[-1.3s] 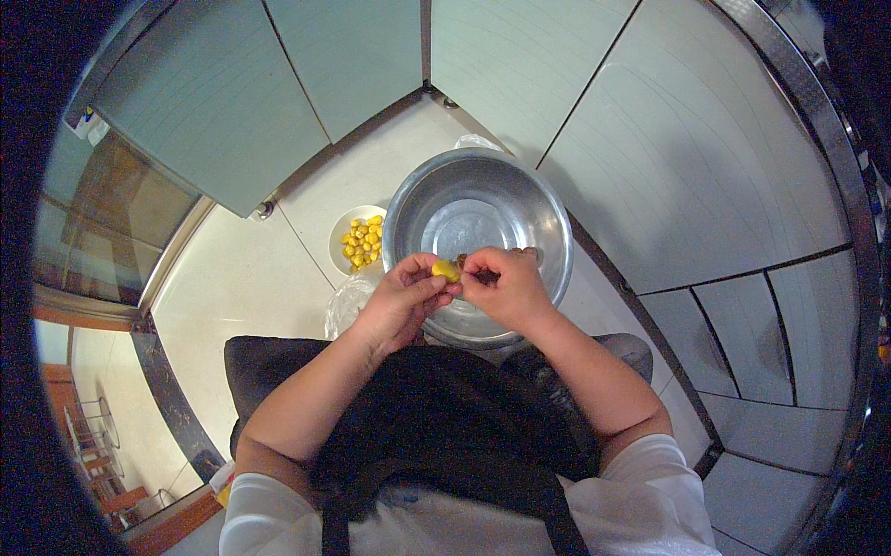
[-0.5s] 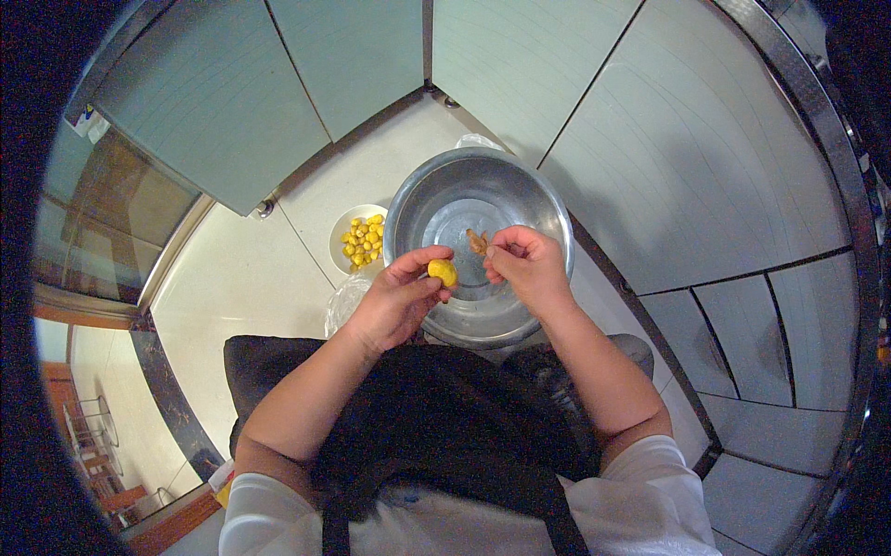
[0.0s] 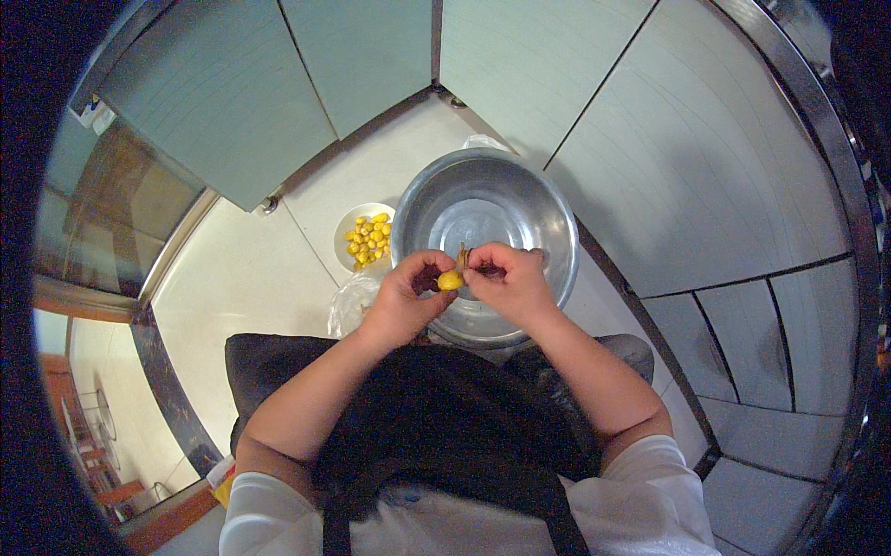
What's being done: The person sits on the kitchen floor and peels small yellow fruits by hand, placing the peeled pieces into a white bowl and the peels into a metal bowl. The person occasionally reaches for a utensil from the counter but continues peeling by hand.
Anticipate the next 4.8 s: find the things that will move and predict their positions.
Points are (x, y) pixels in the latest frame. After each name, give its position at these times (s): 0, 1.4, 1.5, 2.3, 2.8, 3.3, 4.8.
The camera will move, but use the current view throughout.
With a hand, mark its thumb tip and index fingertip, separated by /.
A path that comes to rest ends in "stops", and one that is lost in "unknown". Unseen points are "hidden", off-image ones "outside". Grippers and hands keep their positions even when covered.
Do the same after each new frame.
left hand: (453, 295)/(449, 265) (355, 230)/(348, 225) (355, 230)/(349, 225) (348, 250)/(387, 243) (351, 257)/(397, 250) (356, 261)/(406, 254) (402, 307)/(403, 311)
right hand: (466, 275)/(471, 266) (398, 340)/(403, 338) (398, 341)/(403, 339) (420, 305)/(416, 293) (419, 319)/(415, 314) (418, 322)/(415, 325) (429, 311)/(429, 320)

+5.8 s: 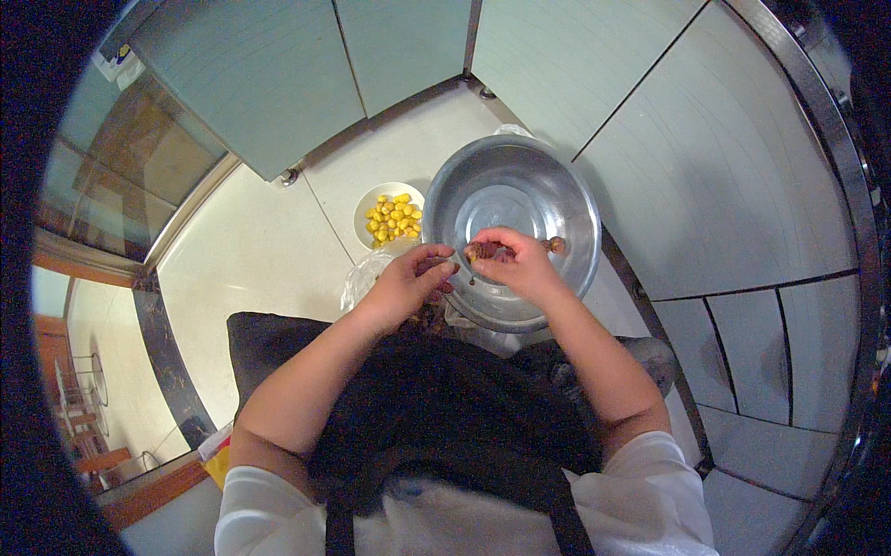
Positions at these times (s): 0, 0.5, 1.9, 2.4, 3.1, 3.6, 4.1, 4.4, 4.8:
chestnut with yellow kernel: (479, 252) (464, 258) (467, 280) (471, 278) (473, 270) (478, 272) (472, 259) stops
left hand: (451, 270)/(452, 258) (455, 257)/(458, 253) (463, 262)/(461, 268) (462, 259)/(462, 266) (460, 255)/(462, 261) (461, 262)/(471, 255) (455, 254)/(461, 250) (454, 254)/(458, 255) (454, 253)/(457, 257)
right hand: (478, 267)/(478, 244) (469, 272)/(472, 251) (478, 276)/(478, 273) (481, 275)/(478, 271) (478, 271)/(481, 262) (492, 250)/(492, 249) (480, 268)/(485, 258) stops

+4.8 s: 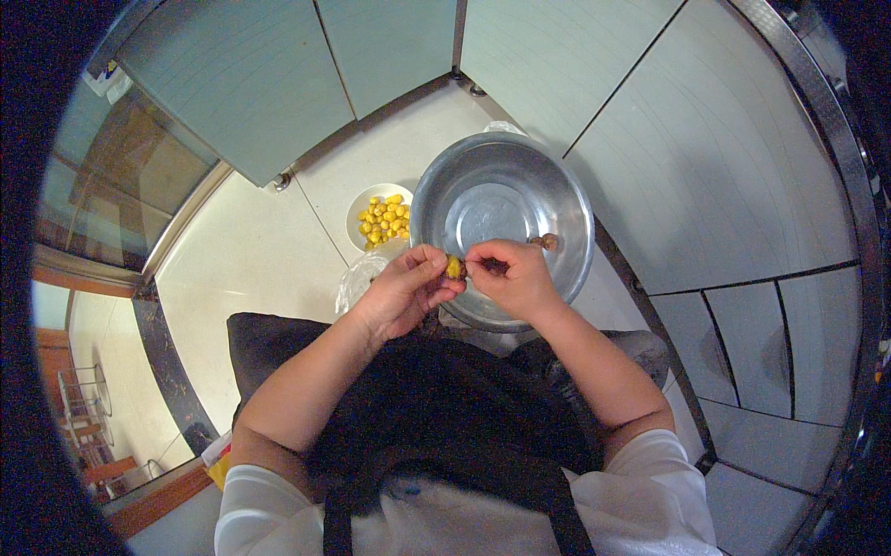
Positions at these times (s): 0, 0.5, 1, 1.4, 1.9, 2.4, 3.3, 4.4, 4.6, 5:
chestnut with yellow kernel: (454, 267) (452, 269) (454, 270) (454, 271) (456, 270) (456, 269) (440, 257) (384, 326) (394, 339) (365, 334)
left hand: (439, 256)/(443, 260) (440, 260)/(443, 262) (442, 261)/(447, 263) (443, 262)/(447, 264) (445, 260)/(449, 262) (445, 260)/(451, 261) (426, 254)/(439, 238) (369, 318)/(387, 304) (371, 335)/(389, 319) (360, 347)/(362, 314)
right hand: (468, 271)/(471, 259) (467, 271)/(469, 264) (468, 274)/(471, 264) (468, 275)/(470, 265) (468, 273)/(471, 266) (470, 272)/(473, 265) (477, 262)/(478, 260) (406, 331)/(407, 323) (404, 342)/(405, 332) (391, 344)/(395, 329)

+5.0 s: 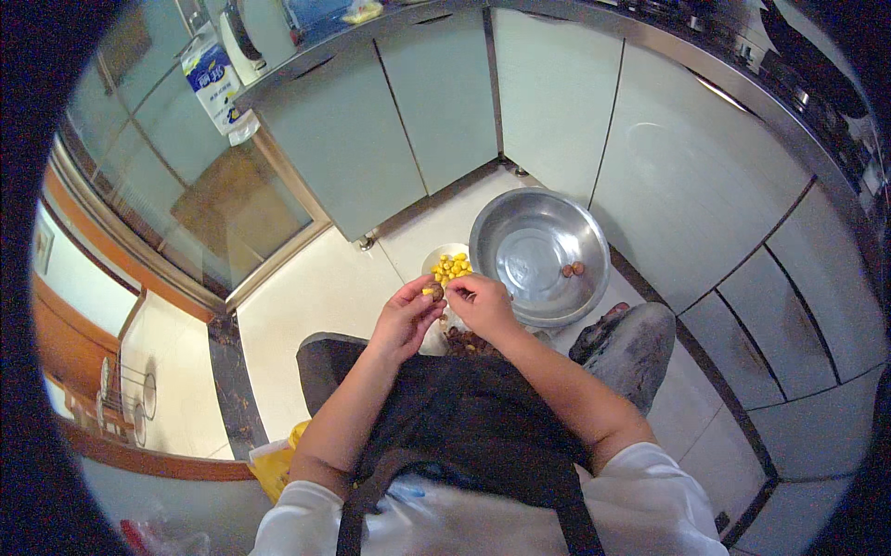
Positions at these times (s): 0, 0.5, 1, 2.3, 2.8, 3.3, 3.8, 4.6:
chestnut with yellow kernel: (433, 291) (450, 286) (450, 294) (443, 294) (448, 299) stops
left hand: (428, 297)/(433, 279) (448, 292)/(452, 277) (448, 298)/(454, 287) (437, 294)/(446, 287) (444, 301)/(448, 295) stops

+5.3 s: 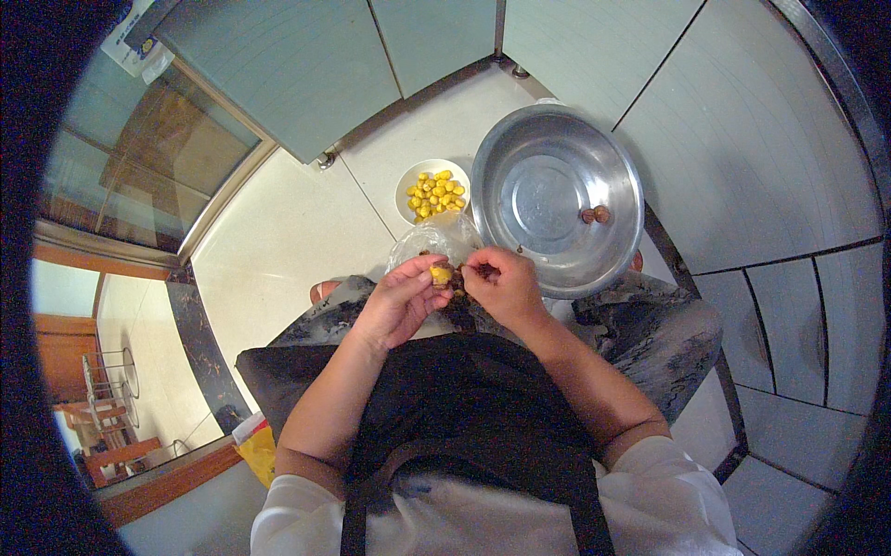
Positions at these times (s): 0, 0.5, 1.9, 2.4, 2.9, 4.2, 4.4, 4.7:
left hand: (428, 272)/(442, 259) (436, 278)/(444, 269) (443, 283)/(446, 272) (442, 284)/(449, 274) (438, 282)/(444, 271) (444, 287)/(448, 277) stops
right hand: (467, 271)/(471, 267) (464, 284)/(468, 278) stops

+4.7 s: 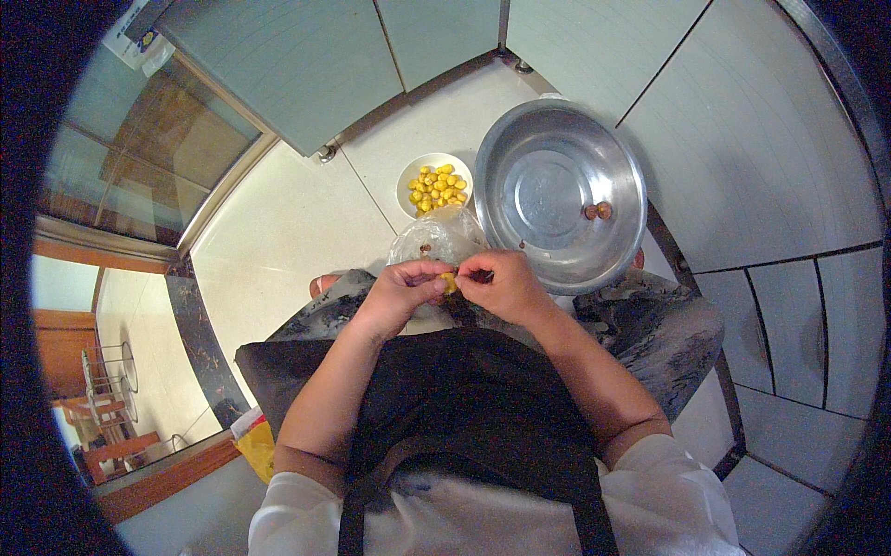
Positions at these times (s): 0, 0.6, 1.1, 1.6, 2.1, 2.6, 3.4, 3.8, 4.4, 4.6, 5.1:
left hand: (446, 284)/(451, 272) (449, 287)/(452, 273) (446, 285)/(450, 272) (444, 281)/(452, 269) (440, 279)/(447, 266) (442, 281)/(449, 268) (434, 277)/(446, 262) stops

